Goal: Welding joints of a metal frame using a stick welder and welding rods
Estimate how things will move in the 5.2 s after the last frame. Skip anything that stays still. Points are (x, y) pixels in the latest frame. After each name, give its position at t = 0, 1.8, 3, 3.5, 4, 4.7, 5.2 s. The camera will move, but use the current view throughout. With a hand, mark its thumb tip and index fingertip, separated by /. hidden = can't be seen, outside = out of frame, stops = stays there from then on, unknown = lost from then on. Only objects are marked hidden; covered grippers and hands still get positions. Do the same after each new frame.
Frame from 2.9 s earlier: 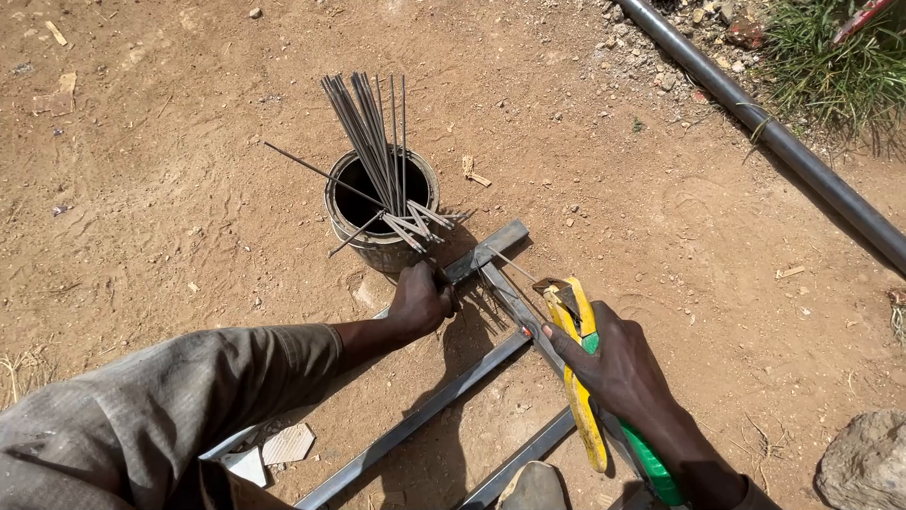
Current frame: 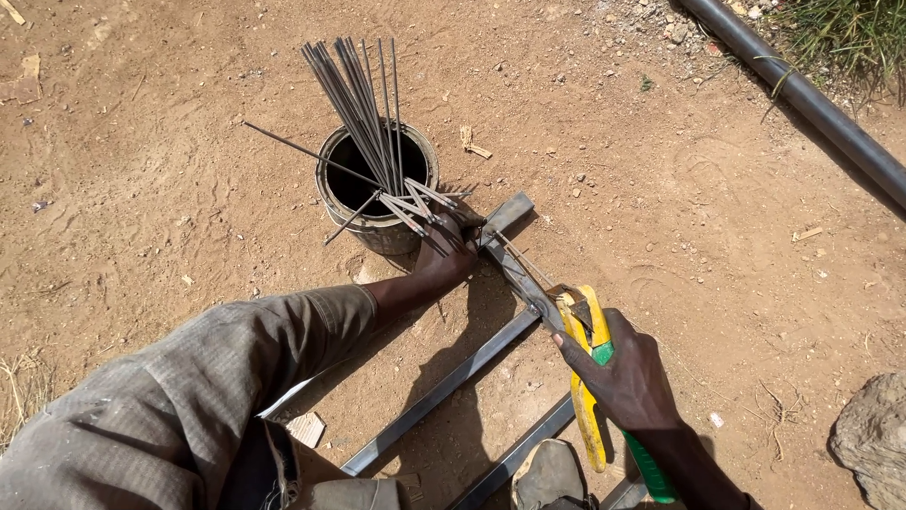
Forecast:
yellow and green electrode holder: (600, 377) (590, 374) (583, 376) (582, 378) (584, 377) (590, 370) (595, 368)
left hand: (464, 224)/(475, 226) (461, 225)/(479, 226) (480, 256)/(482, 227) (464, 261)/(467, 234) (458, 255)/(455, 257) (450, 259)/(448, 260) (448, 252)/(455, 257)
right hand: (558, 342)/(583, 324) (550, 341)/(574, 320) (541, 343)/(566, 326) (539, 344)/(564, 325) (542, 343)/(569, 325) (545, 330)/(573, 315) (545, 326)/(585, 328)

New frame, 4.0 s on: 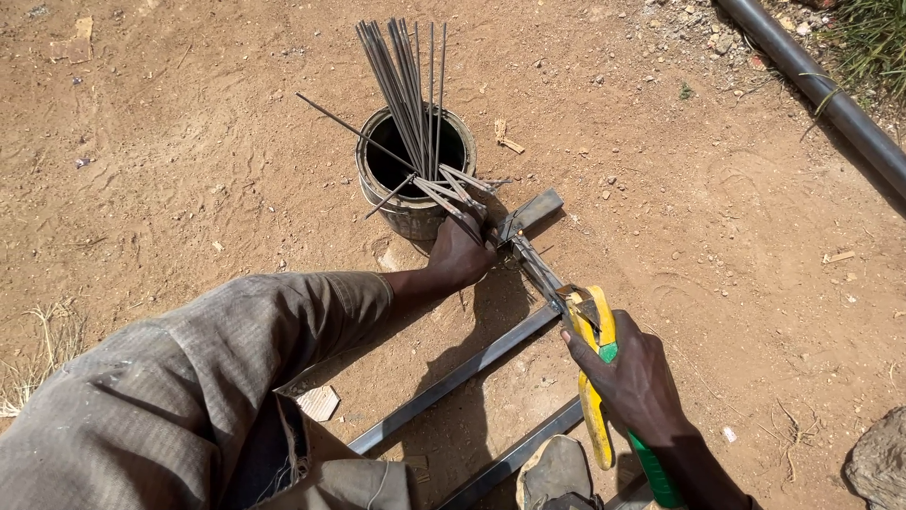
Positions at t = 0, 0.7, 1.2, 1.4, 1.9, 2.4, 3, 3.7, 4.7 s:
right hand: (568, 337)/(595, 323) (574, 325)/(601, 314) (576, 320)/(614, 327) (574, 323)/(612, 330) (570, 325)/(609, 330) (569, 327)/(604, 333) (564, 328)/(599, 335) (567, 321)/(604, 328) (567, 319)/(605, 323)

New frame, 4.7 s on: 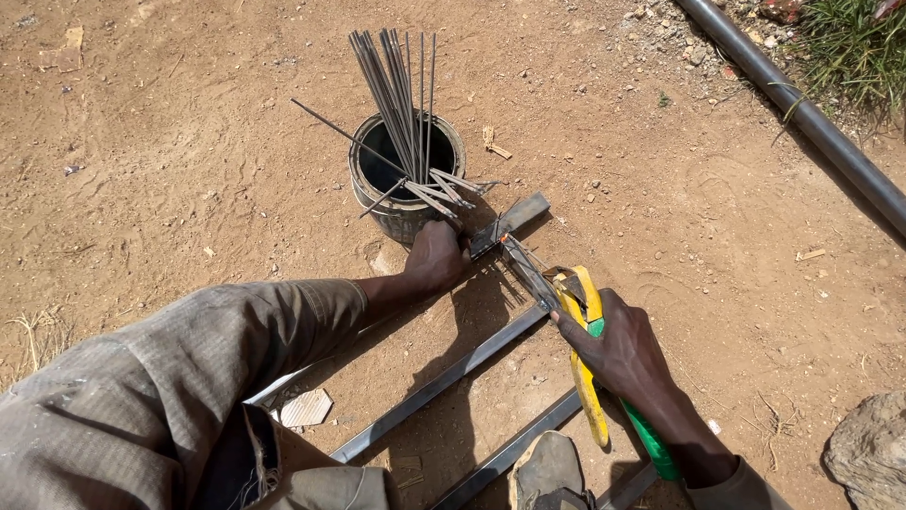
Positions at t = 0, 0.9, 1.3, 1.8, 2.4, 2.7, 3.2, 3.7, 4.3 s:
yellow and green electrode holder: (597, 356) (597, 361) (597, 360) (599, 358) (628, 358) (624, 357) (609, 354) (572, 361) (605, 360)
thin bent metal rod: (491, 232) (493, 233) (492, 234) (493, 235) (507, 216) stops
straight grey welding electrode: (528, 258) (528, 260) (526, 259) (527, 257) (554, 247) (551, 248) (540, 250) (530, 273) (552, 245)
left hand: (465, 247)/(471, 250) (466, 244)/(469, 251) (465, 247)/(469, 253) (472, 249)/(478, 250) (476, 233)/(480, 237) (475, 231)/(478, 237) (474, 232)/(480, 238) (467, 238)/(480, 239) (472, 232)/(481, 235)
right hand: (556, 313)/(592, 317) (552, 317)/(588, 322) (552, 319)/(588, 324) (553, 316)/(590, 322) (583, 310)/(616, 317) (578, 313)/(612, 317) (564, 308)/(597, 315) (541, 339)/(573, 326) (568, 311)/(595, 321)

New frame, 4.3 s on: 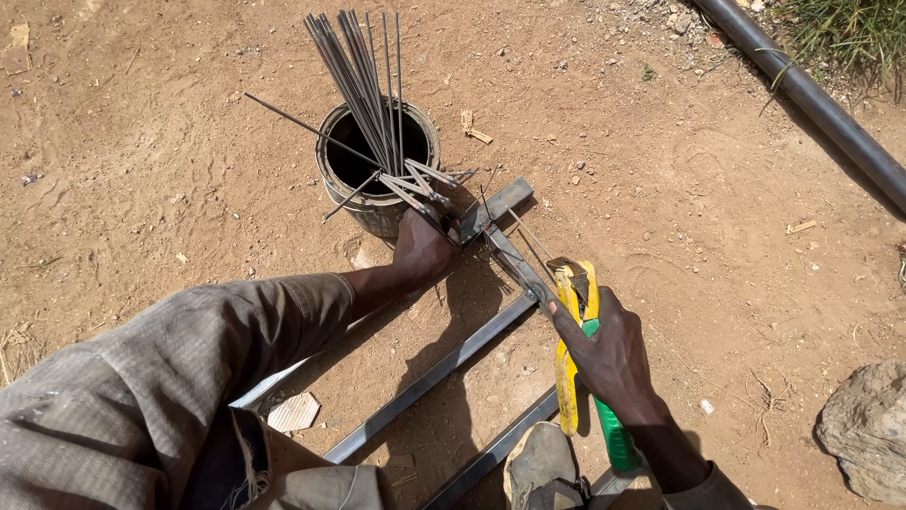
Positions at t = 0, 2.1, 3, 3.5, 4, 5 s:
straight grey welding electrode: (531, 237) (513, 250) (513, 248) stops

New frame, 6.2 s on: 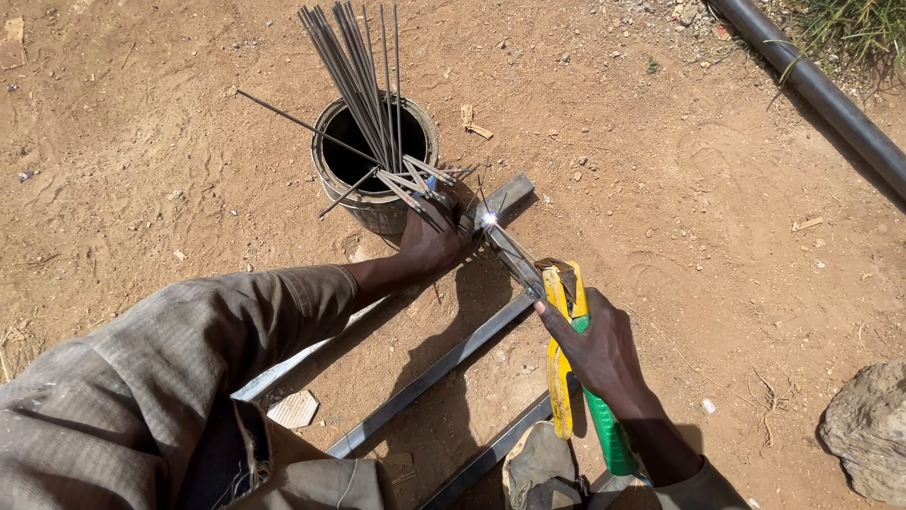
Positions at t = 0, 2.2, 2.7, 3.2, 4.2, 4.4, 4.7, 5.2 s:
yellow and green electrode holder: (579, 354) hidden (36, 285) outside outside outside outside outside
thin bent metal rod: (480, 198) outside outside outside outside outside outside outside
straight grey welding electrode: (515, 244) hidden outside outside outside outside outside outside
left hand: (460, 210)/(457, 218) outside outside outside outside outside outside outside

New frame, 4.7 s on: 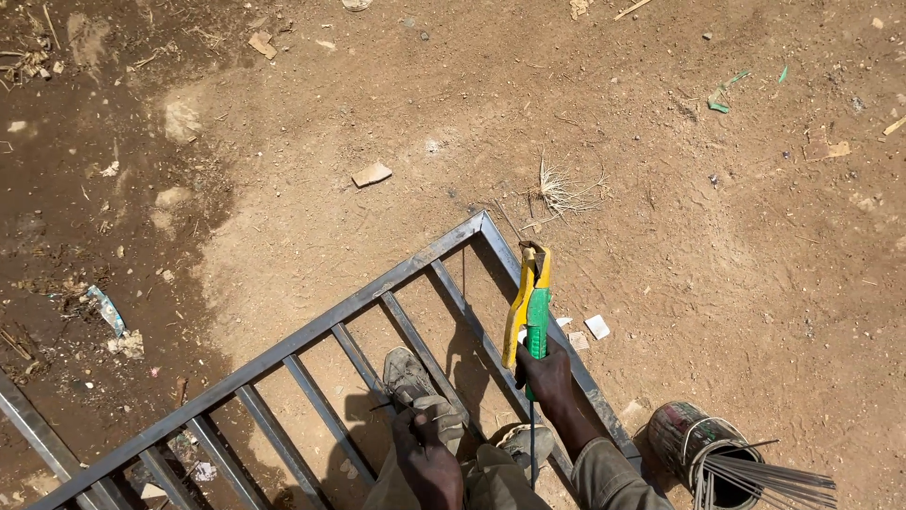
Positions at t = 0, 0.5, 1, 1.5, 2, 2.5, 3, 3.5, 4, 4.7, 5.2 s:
yellow and green electrode holder: (532, 315) (446, 327) (496, 311) (568, 292) (581, 301) (595, 289) (559, 298) (520, 312) (520, 324) (527, 341) (525, 350)
thin bent metal rod: (389, 402) (345, 394) (362, 395) (439, 318) (480, 254) (514, 267) (512, 273) (483, 286) (483, 295) (491, 315) (491, 329)
straight grey welding electrode: (510, 222) (404, 243) (455, 236) (535, 220) (539, 232) (560, 193) (544, 217) (510, 242) (512, 254) (519, 281) hidden
left hand: (418, 418)/(427, 410) (353, 413)/(368, 413) (382, 412)/(383, 408) (462, 346)/(474, 345) (490, 291)/(500, 296) (529, 300)/(541, 304) (517, 301)/(529, 302) (490, 313)/(504, 310) (487, 333)/(505, 327) (494, 356)/(507, 347) (492, 363)/(507, 351)
right hand: (514, 346)/(519, 357) (429, 360)/(435, 365) (485, 333)/(495, 310) (552, 310)/(560, 317) (573, 314)/(581, 306) (580, 301)/(576, 290) (599, 282)/(590, 272) unknown

